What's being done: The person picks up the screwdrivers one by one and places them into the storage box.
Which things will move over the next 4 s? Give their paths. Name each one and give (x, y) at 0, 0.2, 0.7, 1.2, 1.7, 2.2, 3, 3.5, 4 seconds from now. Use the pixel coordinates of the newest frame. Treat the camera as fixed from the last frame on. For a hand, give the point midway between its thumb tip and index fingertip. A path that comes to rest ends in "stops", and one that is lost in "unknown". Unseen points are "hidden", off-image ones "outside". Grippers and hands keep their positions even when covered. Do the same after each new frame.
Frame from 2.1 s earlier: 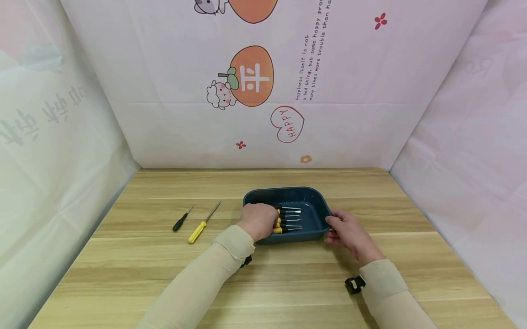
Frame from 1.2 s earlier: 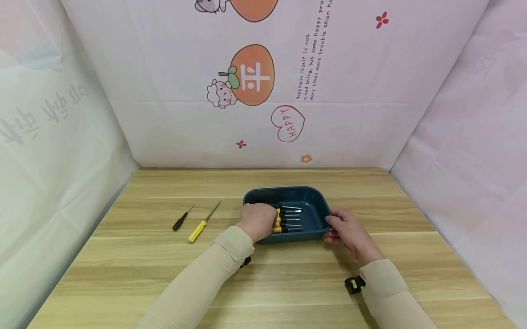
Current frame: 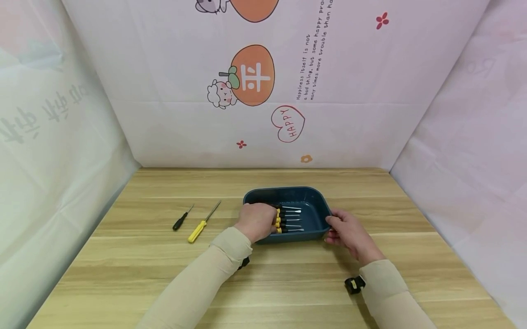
left hand: (279, 230) (280, 228) (283, 221) (284, 214) (287, 208) (284, 207) (271, 206) (260, 206) (247, 205)

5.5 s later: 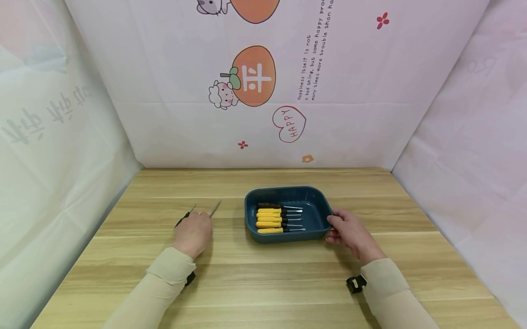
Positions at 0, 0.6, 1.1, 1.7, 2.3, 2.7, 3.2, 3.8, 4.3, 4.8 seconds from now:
long all-yellow-handled screwdriver: (206, 221) (206, 221) (208, 218) (217, 208) (232, 203) (252, 205) (275, 212) (280, 223) (282, 228) (283, 232)
left hand: (210, 227) (208, 231) (209, 229) (218, 213) (235, 207) (252, 209) (271, 217) (279, 226) (283, 229) (283, 232)

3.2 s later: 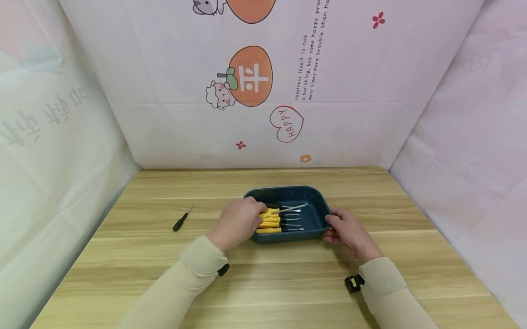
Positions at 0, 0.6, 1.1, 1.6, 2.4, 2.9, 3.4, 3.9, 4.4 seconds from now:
long all-yellow-handled screwdriver: (273, 212) (278, 223) (280, 228) (281, 231) (279, 233) (278, 234) hidden hidden hidden
left hand: (269, 217) (277, 226) (281, 229) (282, 231) stops

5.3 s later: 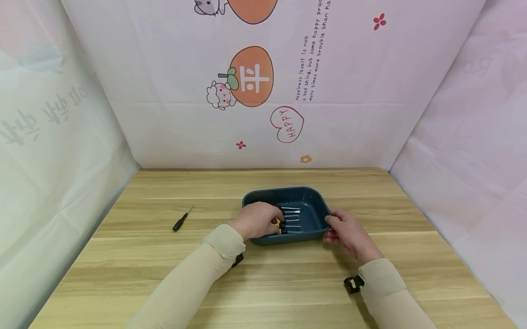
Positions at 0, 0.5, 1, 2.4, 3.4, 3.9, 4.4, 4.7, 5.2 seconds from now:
left hand: (286, 227) (286, 218) (283, 211) (259, 202) (230, 202) (214, 203) (198, 215) (190, 223) (187, 227)

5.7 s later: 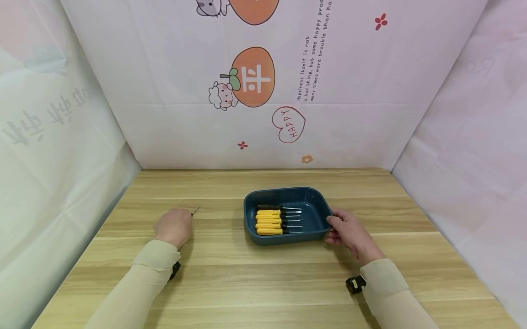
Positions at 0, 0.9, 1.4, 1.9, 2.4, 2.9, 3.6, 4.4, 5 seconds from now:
small black screwdriver: (188, 218) (195, 213) (204, 206) (217, 201) (234, 199) (251, 202) (272, 210) (279, 227) (276, 232)
left hand: (190, 227) (198, 218) (209, 208) (221, 205) (237, 205) (253, 207) (273, 214) (278, 230) (278, 235)

